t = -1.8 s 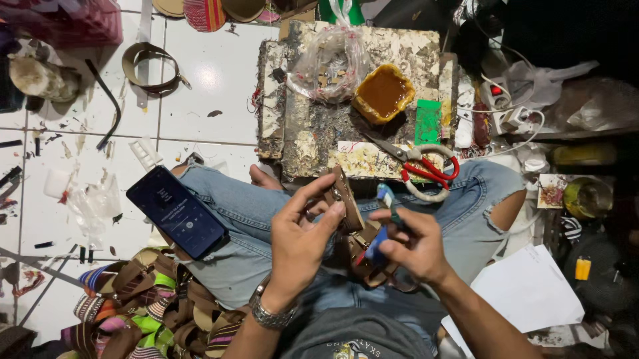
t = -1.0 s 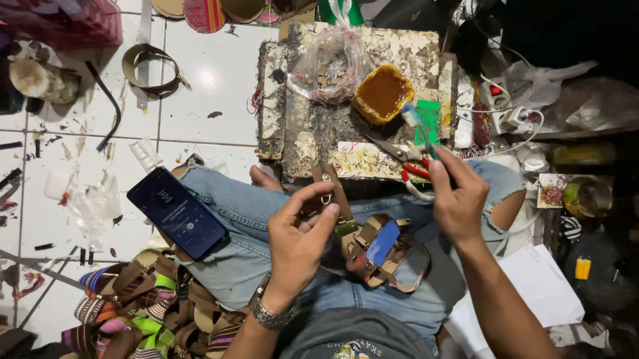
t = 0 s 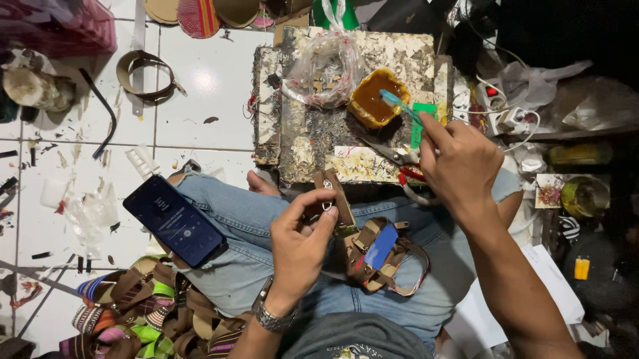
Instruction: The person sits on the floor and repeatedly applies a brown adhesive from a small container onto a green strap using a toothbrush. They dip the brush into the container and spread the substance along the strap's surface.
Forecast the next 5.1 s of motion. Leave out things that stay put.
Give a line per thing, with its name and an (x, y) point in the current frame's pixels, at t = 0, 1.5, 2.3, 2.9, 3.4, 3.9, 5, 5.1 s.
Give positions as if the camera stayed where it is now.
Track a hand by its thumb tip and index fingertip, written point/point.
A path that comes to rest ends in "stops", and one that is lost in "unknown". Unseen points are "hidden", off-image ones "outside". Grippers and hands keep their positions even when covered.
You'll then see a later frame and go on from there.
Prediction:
blue-green toothbrush: (403, 108) (404, 141) (424, 179) (375, 207) (388, 200) (389, 203) (391, 212) (389, 204)
green studded strap with brown trim: (339, 206) (339, 211) (341, 214) (349, 224) stops
left hand: (335, 211)/(334, 192) (333, 213)/(331, 193) (338, 213)/(335, 195) (344, 220)/(340, 196) (347, 225)/(344, 201) (350, 225)/(351, 205) stops
right hand: (426, 132)/(418, 123) (418, 168)/(417, 150) (445, 200)/(433, 188) (396, 222)/(385, 211) (410, 216)/(401, 203) (415, 213)/(407, 202) (420, 218)/(412, 208) (418, 213)/(411, 202)

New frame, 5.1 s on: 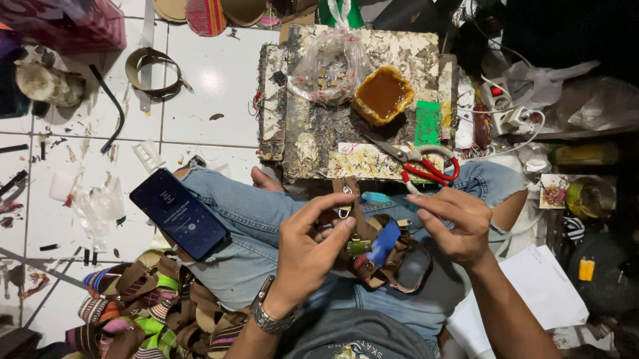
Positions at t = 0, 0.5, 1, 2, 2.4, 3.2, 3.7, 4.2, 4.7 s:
blue-green toothbrush: (391, 200) (393, 206) (388, 215) (393, 219) (393, 225) (390, 225) (388, 218) (392, 225) (390, 216)
left hand: (352, 220)/(353, 200) (351, 219)/(351, 197) (349, 216)/(345, 191) (346, 216)/(342, 193) (345, 215)/(342, 191) (343, 211)/(339, 189) (344, 213)/(340, 191) stops
right hand: (420, 209)/(414, 198) (423, 213)/(415, 203) (411, 226)/(402, 214) (422, 223)/(413, 212) (425, 226)/(413, 216) (413, 232)/(405, 222) (418, 223)/(411, 212) (422, 228)/(412, 217) (419, 219)/(415, 211)

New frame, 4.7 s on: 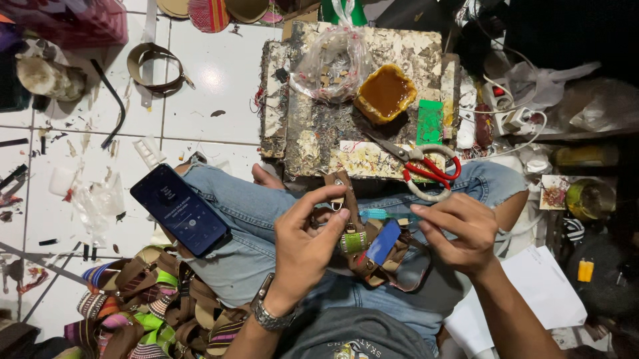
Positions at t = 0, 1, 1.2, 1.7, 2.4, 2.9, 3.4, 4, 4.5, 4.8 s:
blue-green toothbrush: (391, 214) (390, 220) (393, 224) (399, 204) (394, 185) (410, 119) (403, 101) (404, 105) (418, 118) (417, 118)
green studded strap with brown trim: (350, 221) (349, 222) (349, 222) (349, 212) (354, 210) (343, 204) (343, 203) (342, 204) (333, 205) (332, 206)
left hand: (346, 212)/(344, 191) (346, 213)/(343, 191) (345, 212)/(343, 190) (341, 207)/(338, 182) (346, 212)/(343, 191) (335, 205)/(329, 187) (339, 203)/(334, 184) (337, 202)/(332, 182) (322, 195)/(318, 177) (320, 195)/(318, 179)
right hand: (420, 217)/(416, 209) (422, 223)/(414, 213) (425, 227)/(412, 219) (394, 239)/(387, 217) (390, 215)/(380, 199) (428, 150)/(426, 132) (423, 120)/(418, 111) (424, 123)/(419, 116) (439, 144)/(436, 129) (439, 145)/(436, 130)

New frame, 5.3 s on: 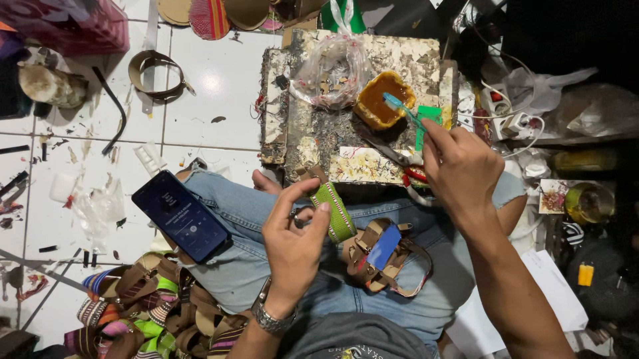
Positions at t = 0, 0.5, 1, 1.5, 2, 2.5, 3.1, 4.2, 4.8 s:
blue-green toothbrush: (406, 111) (416, 118) (399, 191) (386, 209) (387, 221) (390, 196) (386, 215) (394, 236) (394, 238)
green studded strap with brown trim: (333, 209) (332, 208) (340, 218) (341, 225) (340, 225) (343, 220) (340, 219) (340, 225) (341, 226)
left hand: (327, 207)/(322, 185) (318, 200)/(319, 184) (333, 211)/(329, 190) (336, 216)/(336, 195) (334, 214)/(334, 194) (337, 215)/(332, 190) (332, 213)/(329, 189) (340, 219)/(333, 191) (342, 220)/(338, 195)
right hand: (427, 134)/(422, 124) (440, 144)/(434, 132) (428, 208)/(422, 196) (417, 220)/(410, 209) (417, 227)/(409, 217) (418, 216)/(409, 202) (415, 228)/(403, 217) (429, 236)/(419, 226) (432, 236)/(420, 228)

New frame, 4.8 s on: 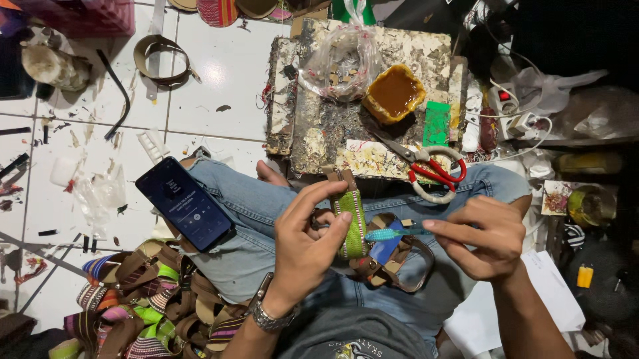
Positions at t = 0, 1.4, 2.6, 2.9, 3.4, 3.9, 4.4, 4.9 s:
blue-green toothbrush: (399, 232) (404, 201) (392, 214) (400, 226) (399, 227) (400, 237) (404, 209) (393, 209)
green studded strap with brown trim: (348, 218) (347, 209) (344, 209) (343, 209) (345, 211) (343, 210) (347, 205) (349, 208)
left hand: (349, 212)/(346, 187) (342, 207)/(334, 179) (340, 212)/(331, 182) (337, 210)/(329, 181) (341, 210)/(334, 180) (336, 207)/(328, 178) (337, 207)/(328, 177) (345, 212)/(328, 174)
right hand: (439, 232)/(427, 223) (428, 215)/(416, 205) (422, 221)/(413, 210) (434, 227)/(421, 214) (434, 227)/(422, 217) (435, 232)/(422, 225) (429, 220)/(417, 208) (418, 221)/(406, 208)

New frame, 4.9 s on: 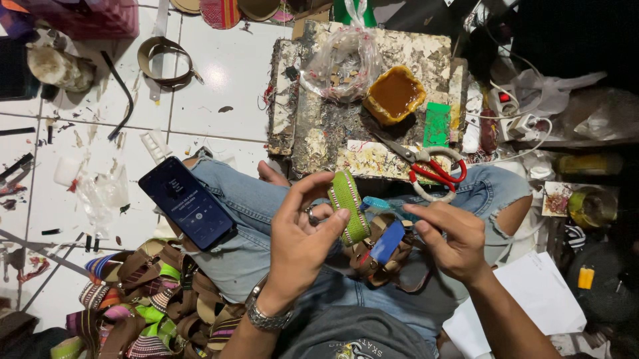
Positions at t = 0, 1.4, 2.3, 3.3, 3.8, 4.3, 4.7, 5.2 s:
blue-green toothbrush: (393, 208) (406, 225) (397, 204) (403, 224) (402, 216) (413, 225) (401, 208) (395, 203)
green studded strap with brown trim: (349, 207) (342, 204) (342, 204) (346, 206) (346, 207) (335, 197) (334, 194) (329, 193)
left hand: (346, 211)/(328, 173) (331, 203)/(320, 170) (342, 209)/(310, 159) (344, 215)/(317, 164) (347, 213)/(319, 161) (337, 210)/(308, 161) (336, 210)/(306, 162) (322, 206)/(271, 157)
right hand: (418, 221)/(406, 207) (438, 224)/(425, 215) (421, 216)/(408, 203) (433, 224)/(422, 215) (433, 219)/(422, 208) (442, 227)/(428, 216) (426, 217)/(413, 206) (421, 214)/(407, 200)

